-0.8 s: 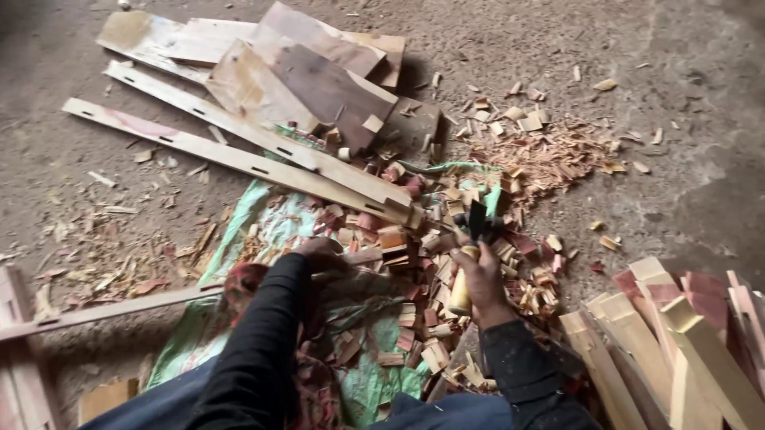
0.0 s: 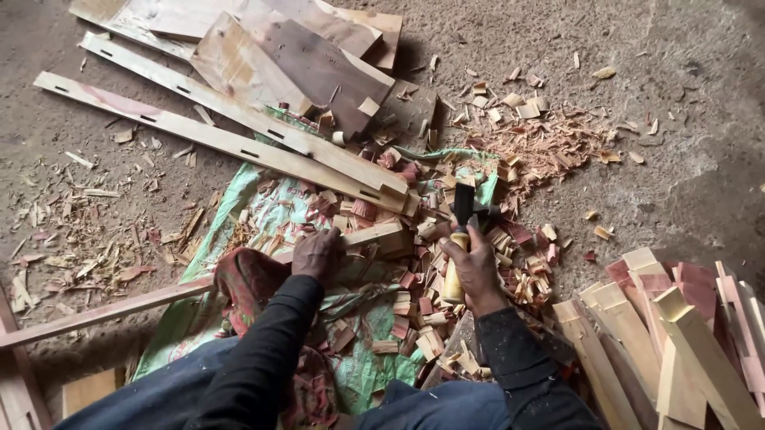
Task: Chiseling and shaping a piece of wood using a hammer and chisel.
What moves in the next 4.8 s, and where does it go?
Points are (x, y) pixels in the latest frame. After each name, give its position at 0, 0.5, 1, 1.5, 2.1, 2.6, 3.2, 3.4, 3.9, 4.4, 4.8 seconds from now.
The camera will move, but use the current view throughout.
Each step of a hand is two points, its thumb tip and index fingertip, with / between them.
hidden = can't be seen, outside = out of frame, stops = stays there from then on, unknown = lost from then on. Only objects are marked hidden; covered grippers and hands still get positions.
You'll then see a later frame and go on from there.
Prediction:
chisel with pale wooden handle: (459, 242) (381, 187) (371, 181) (386, 181) (398, 193) (358, 180) (363, 177) (365, 178) (393, 194) (389, 205) (386, 215)
dark hammer: (488, 216) (474, 253) (478, 257) (489, 206) (562, 176) (476, 223) (470, 237) (471, 239) (488, 195) (415, 233) (425, 247)
left hand: (344, 253)/(338, 240) (410, 199)/(408, 182) (399, 169)/(395, 171) (409, 177)/(405, 176) (421, 189)/(417, 186) (379, 175)/(375, 174) (393, 166)/(382, 175) (395, 168)/(383, 176) (414, 190)/(411, 187) (419, 217)/(418, 205) (412, 233)/(414, 201)
right hand: (443, 243)/(448, 229) (463, 235)/(471, 227) (460, 261)/(475, 259) (466, 232)/(473, 213) (476, 232)/(488, 237) (451, 252)/(466, 241) (446, 255)/(454, 247) (446, 257)/(455, 248) (456, 233)/(467, 223) (443, 256)/(437, 227) (458, 272)/(452, 242)

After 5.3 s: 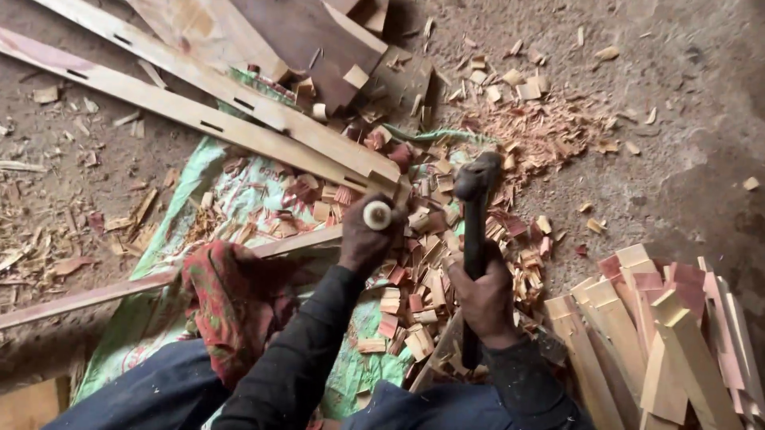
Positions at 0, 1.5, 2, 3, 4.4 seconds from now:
chisel with pale wooden handle: (378, 219) (363, 183) (366, 183) (372, 184) hidden
dark hammer: (475, 236) (463, 234) (427, 223) (467, 223) (425, 205)
left hand: (410, 214)/(398, 216) (397, 182)/(384, 188) (412, 213)/(411, 192) (388, 174)/(381, 166) (376, 170)/(368, 147)
right hand: (450, 263)/(463, 259) (448, 265)/(457, 260) (455, 260)/(459, 238) (456, 254)/(465, 246) (445, 239)/(447, 216)

